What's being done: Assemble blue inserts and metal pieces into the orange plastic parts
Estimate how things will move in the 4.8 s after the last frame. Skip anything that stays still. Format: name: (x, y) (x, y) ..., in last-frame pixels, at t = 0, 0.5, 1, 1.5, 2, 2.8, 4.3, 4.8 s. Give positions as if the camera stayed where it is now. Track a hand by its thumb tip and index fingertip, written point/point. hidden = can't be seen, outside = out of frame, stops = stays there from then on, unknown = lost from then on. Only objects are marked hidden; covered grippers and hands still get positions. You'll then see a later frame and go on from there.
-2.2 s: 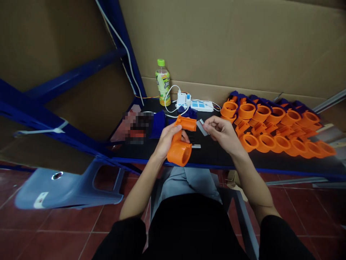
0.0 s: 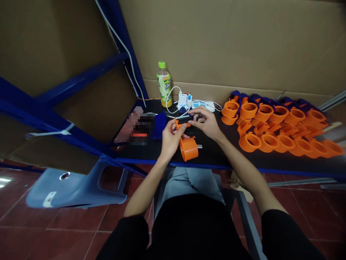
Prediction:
orange plastic dispenser body: (187, 142) (180, 142) (178, 143) (183, 145) (183, 149) (166, 138) (184, 135) (187, 136)
black plastic strip: (184, 121) (176, 118) (176, 119) (176, 122) hidden hidden hidden hidden
small blue insert: hidden hidden (197, 111) (183, 121) (182, 128) (146, 120) (164, 130) (168, 130)
blue curved cover: hidden hidden hidden hidden hidden (176, 126) (189, 125) (192, 126)
left hand: (188, 124)/(182, 122) (178, 120)/(177, 123) (175, 118)/(178, 124) (174, 119)/(174, 125) (177, 120)/(175, 125) (145, 111)/(152, 114) (174, 130)/(169, 119) (177, 131)/(172, 119)
right hand: (187, 123)/(188, 115) (199, 111)/(197, 106) (200, 108)/(198, 108) (186, 125)/(182, 123) (188, 131)/(183, 128) (177, 117)/(182, 121) (188, 135)/(183, 125) (189, 136)/(187, 127)

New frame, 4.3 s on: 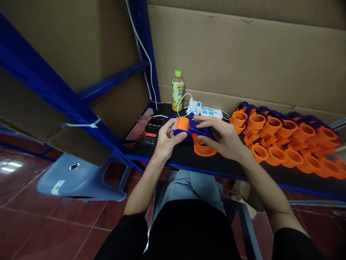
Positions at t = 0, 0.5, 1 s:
small blue insert: (177, 132) (181, 133) (187, 149)
blue curved cover: (201, 130) (203, 131) (209, 143)
left hand: (187, 132)/(182, 122) (189, 134)/(184, 123) (203, 159)/(192, 128)
right hand: (200, 138)/(196, 129) (200, 140)/(199, 132) (206, 142)/(205, 131)

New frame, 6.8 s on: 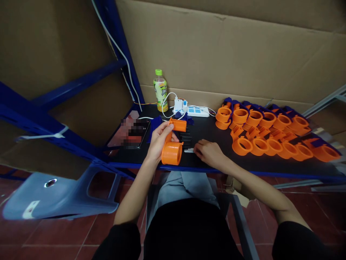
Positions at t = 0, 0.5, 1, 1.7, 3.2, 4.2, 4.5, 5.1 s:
orange plastic dispenser body: (172, 144) (171, 145) (171, 147) (175, 150) (163, 142) (176, 148) (174, 148) (172, 146)
metal blade: (189, 150) (189, 150) (195, 133) (198, 131) (167, 115) (182, 123) (177, 123) hidden
black plastic strip: hidden hidden hidden hidden (186, 145) (185, 127) (178, 127) (173, 124)
left hand: (175, 124)/(174, 126) (176, 126)/(174, 127) (176, 126)/(179, 128) (184, 133)/(186, 126) (166, 122)/(165, 120) (182, 131)/(177, 124) (179, 127)/(175, 126) (173, 125)/(171, 127)
right hand: (197, 150)/(196, 152) (196, 151)/(194, 152) (198, 134)/(199, 136) (201, 134)/(203, 136) (191, 146)/(192, 142) (192, 131)/(192, 127) (186, 129)/(187, 129) (192, 121)/(194, 121)

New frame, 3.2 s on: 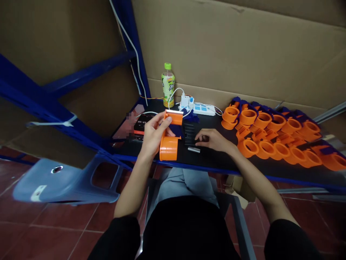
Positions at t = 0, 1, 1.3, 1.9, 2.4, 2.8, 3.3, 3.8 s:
orange plastic dispenser body: (169, 139) (182, 145) (180, 145) (178, 144) (180, 144) (180, 145) stops
metal blade: (175, 112) (189, 121) (184, 120) hidden hidden hidden hidden hidden
black plastic strip: (191, 143) (192, 125) (184, 125) (180, 121) (182, 122) (183, 122) (178, 121) (178, 122)
small blue insert: hidden hidden hidden hidden (202, 122) (202, 122) (189, 121) (186, 123)
left hand: (173, 118)/(172, 116) (189, 129)/(184, 121) (186, 125)/(181, 123) (181, 122)/(177, 124) (182, 122)/(179, 124) (183, 123)/(179, 125) (177, 121)/(176, 124) (178, 121)/(175, 121)
right hand: (196, 145)/(196, 141) (198, 130)/(199, 126) (193, 127)/(193, 128) (198, 119)/(199, 119) (201, 122)/(202, 121) (201, 124)/(201, 120) (188, 121)/(186, 117) (188, 128)/(182, 121)

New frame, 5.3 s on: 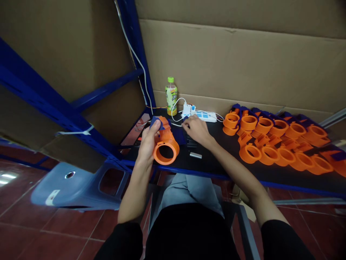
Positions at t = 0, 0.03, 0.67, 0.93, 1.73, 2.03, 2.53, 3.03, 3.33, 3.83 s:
orange plastic dispenser body: (165, 142) (165, 143) (164, 142) (167, 139) (174, 136) (173, 136) (175, 136) stops
small blue insert: (156, 123) (156, 123) (155, 122) (151, 122) (157, 125) (158, 125) (159, 125) (160, 129) (167, 140) (171, 147)
blue curved cover: (180, 136) (180, 136) (179, 132) (182, 115) (182, 125) (181, 125) (181, 127) (180, 128) (184, 136) (185, 138)
left hand: (159, 120)/(164, 124) (158, 121)/(163, 124) (155, 119)/(166, 121) (152, 117)/(165, 121) (159, 122)/(165, 121) (159, 123)/(167, 124) (162, 124)/(166, 122) (169, 129)/(168, 124) (178, 141)/(168, 122) (186, 150)/(176, 125)
right hand: (182, 124)/(182, 126) (182, 126)/(183, 128) (179, 139)/(180, 140) (190, 119)/(191, 120) (195, 129)/(197, 127) (195, 131)/(197, 129) (195, 131)/(196, 129) (195, 134)/(195, 132) (191, 132)/(189, 129) (189, 132)/(192, 132)

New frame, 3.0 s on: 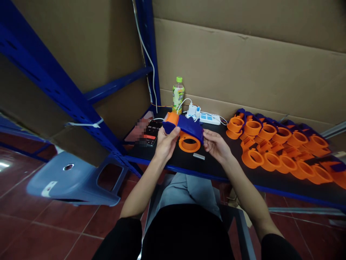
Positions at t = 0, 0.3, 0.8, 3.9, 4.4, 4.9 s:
orange plastic dispenser body: (185, 135) (186, 136) (189, 137) (334, 175) stops
orange plastic dispenser body: (319, 172) (319, 172) (319, 172) (338, 166) (212, 153) (185, 143)
small blue insert: (169, 128) (176, 139) (181, 146) hidden hidden hidden
blue curved cover: (191, 128) (197, 136) (200, 138) hidden (331, 161) (331, 161)
left hand: (180, 128)/(177, 124) (187, 140)/(178, 121) (195, 150)/(187, 125) (195, 135)/(200, 136) (212, 149)/(213, 141) (187, 125)/(190, 129)
right hand: (203, 135)/(202, 133) (200, 132)/(197, 130) (199, 133)/(200, 133) outside (219, 155)/(216, 153) (199, 160)/(198, 160)

